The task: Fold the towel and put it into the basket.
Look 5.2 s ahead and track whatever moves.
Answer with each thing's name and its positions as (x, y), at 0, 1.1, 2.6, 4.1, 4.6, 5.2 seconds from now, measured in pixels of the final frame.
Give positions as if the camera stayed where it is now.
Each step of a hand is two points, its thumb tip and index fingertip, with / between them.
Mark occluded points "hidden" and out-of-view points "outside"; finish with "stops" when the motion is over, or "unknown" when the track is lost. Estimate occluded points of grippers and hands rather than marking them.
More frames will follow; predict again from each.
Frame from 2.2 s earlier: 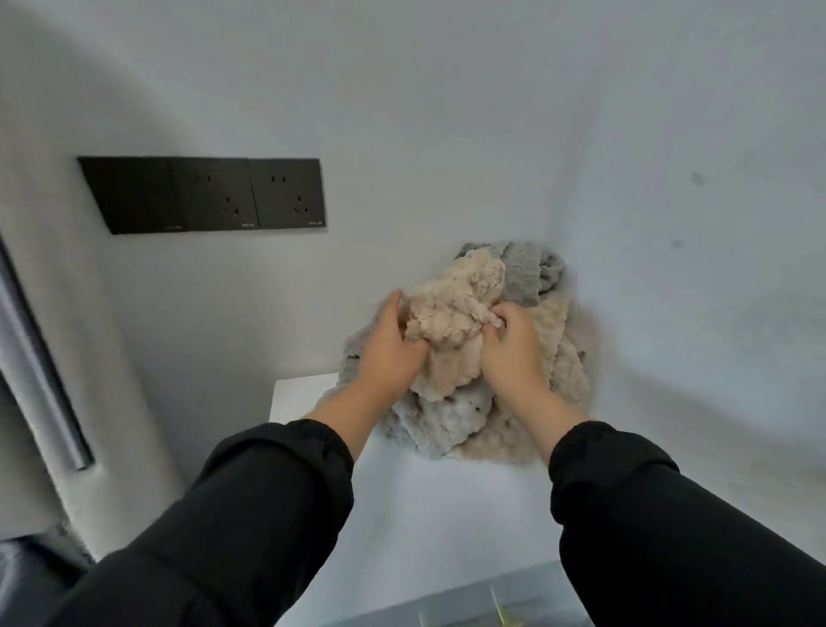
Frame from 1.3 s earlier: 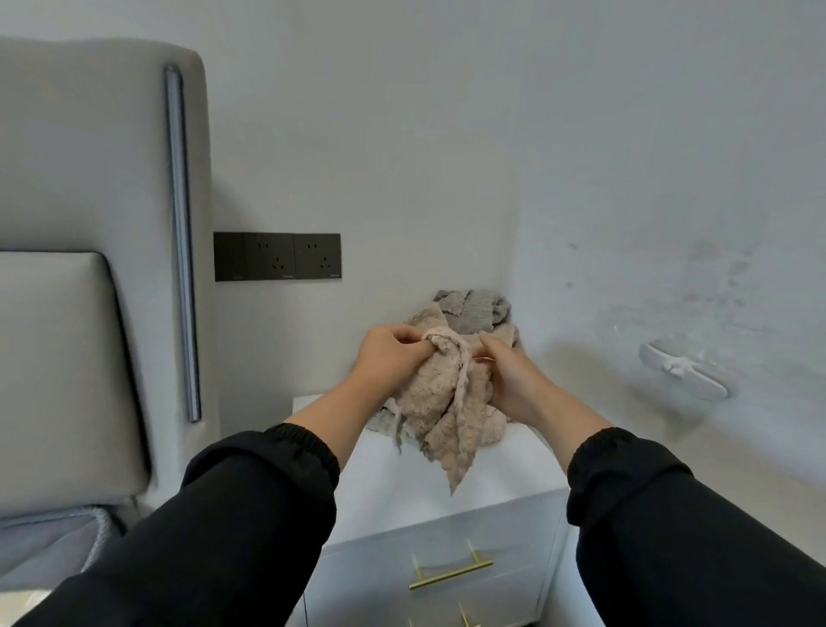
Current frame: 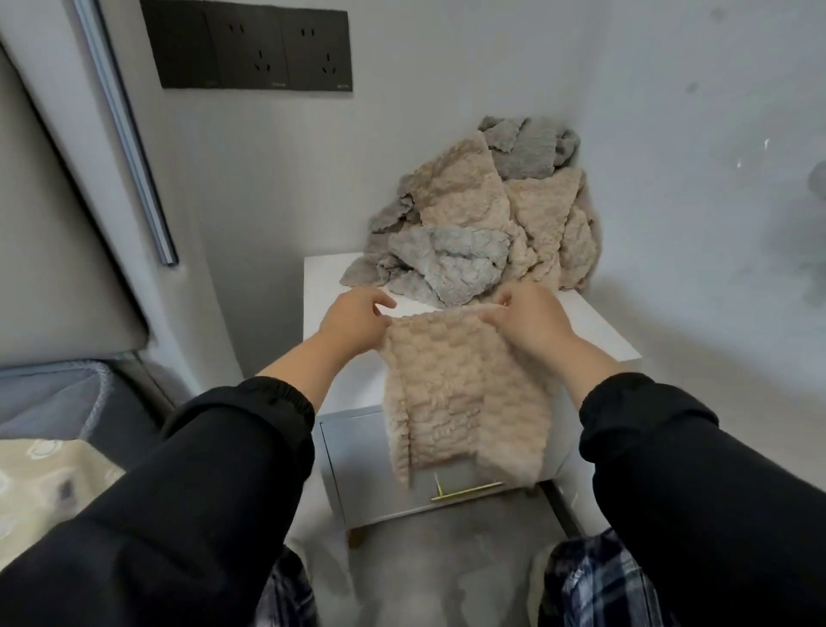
beige textured towel: (462, 392) (454, 373) (453, 373) (453, 374) (465, 326) (486, 354)
left hand: (385, 315)/(394, 306) (366, 295)/(376, 266) (362, 422)/(403, 340) (400, 314)/(385, 311) (389, 277)/(397, 262) (422, 369)/(420, 353)
right hand: (478, 310)/(498, 321) (533, 283)/(533, 281) (450, 342)/(463, 313) (544, 305)/(545, 302) (558, 251)/(546, 260) (573, 322)/(564, 316)

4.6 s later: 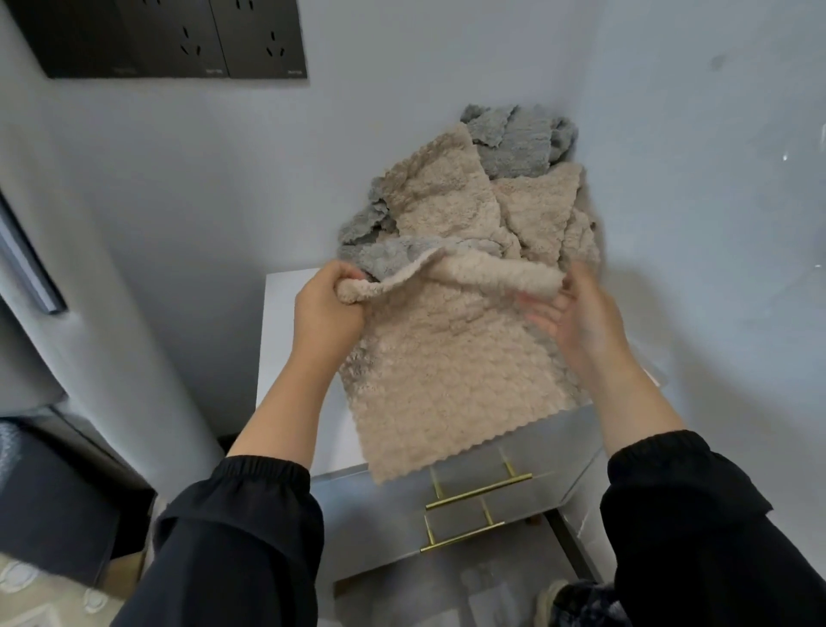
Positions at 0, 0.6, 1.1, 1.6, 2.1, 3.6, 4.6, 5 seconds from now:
beige textured towel: (452, 356) (478, 391) (471, 389) (470, 387) (469, 389) (477, 387) (478, 417) (467, 424)
left hand: (357, 303)/(366, 286) (399, 420)/(395, 400) (379, 380)/(386, 380) (365, 397)/(383, 400) (374, 460)/(384, 455) (466, 397)/(462, 348) (461, 369)/(436, 338) (424, 363)/(416, 371)
right hand: (559, 265)/(544, 275) (578, 346)/(568, 340) (581, 338)/(568, 327) (591, 334)/(574, 324) (590, 359)/(569, 349) (587, 368)/(606, 380) (533, 326)/(509, 314) (508, 344)/(509, 340)

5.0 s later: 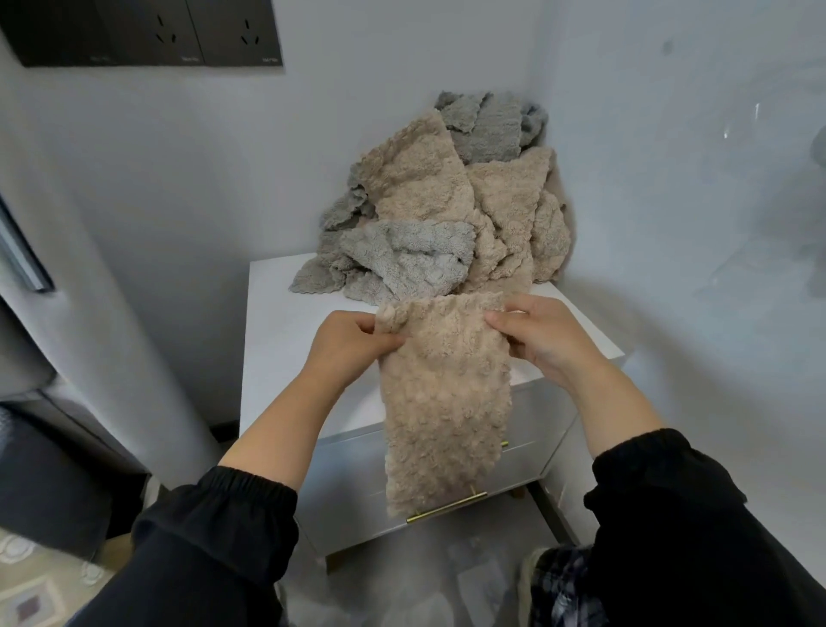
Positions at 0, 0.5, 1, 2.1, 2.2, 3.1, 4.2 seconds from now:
beige textured towel: (445, 394) (425, 380) (429, 394) (431, 363) (431, 361) (435, 384) (430, 353)
left hand: (403, 338)/(396, 346) (365, 300)/(376, 299) (375, 346)/(373, 329) (374, 310)/(373, 291) (369, 309)/(376, 282) (396, 334)/(389, 354) (395, 337)/(372, 322)
right hand: (482, 319)/(484, 315) (469, 281)/(465, 278) (463, 331)/(470, 321) (468, 311)/(468, 292) (467, 309)/(466, 294) (461, 326)/(471, 335) (455, 333)/(461, 318)

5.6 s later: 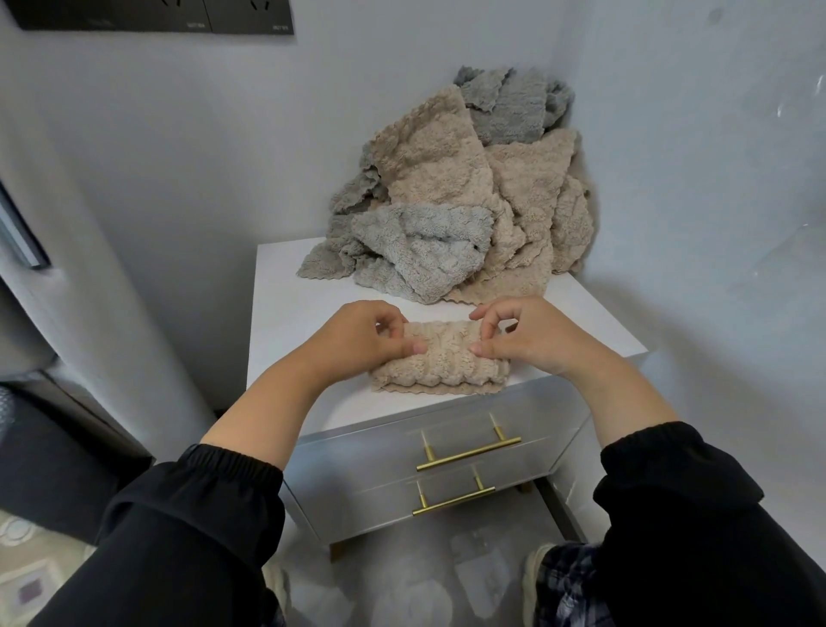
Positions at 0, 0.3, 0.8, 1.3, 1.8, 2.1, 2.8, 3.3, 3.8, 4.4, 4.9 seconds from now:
beige textured towel: (443, 357) (443, 362) (447, 337) (523, 312) (798, 382) outside outside outside outside outside outside
left hand: (427, 348)/(390, 345) (425, 368)/(398, 339) (429, 344)/(409, 334) (520, 315)/(495, 300) (791, 396)/(736, 382) outside outside outside outside/(759, 618) outside/(764, 618) outside/(763, 617)
right hand: (466, 353)/(483, 348) (467, 374)/(482, 348) (473, 327)/(466, 323) (550, 265)/(565, 306) outside outside outside outside outside outside outside

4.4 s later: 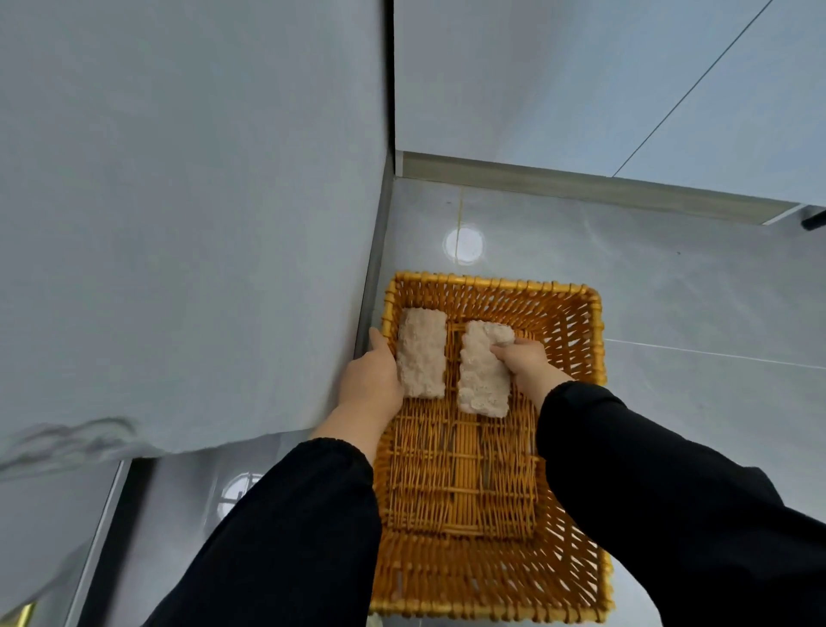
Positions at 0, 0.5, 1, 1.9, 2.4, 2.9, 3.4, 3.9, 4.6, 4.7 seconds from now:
left hand: (392, 372)/(369, 318) (388, 374)/(368, 318) (413, 347)/(394, 309) unknown
right hand: (486, 349)/(501, 345) (485, 330)/(495, 335) (466, 339)/(485, 316) unknown

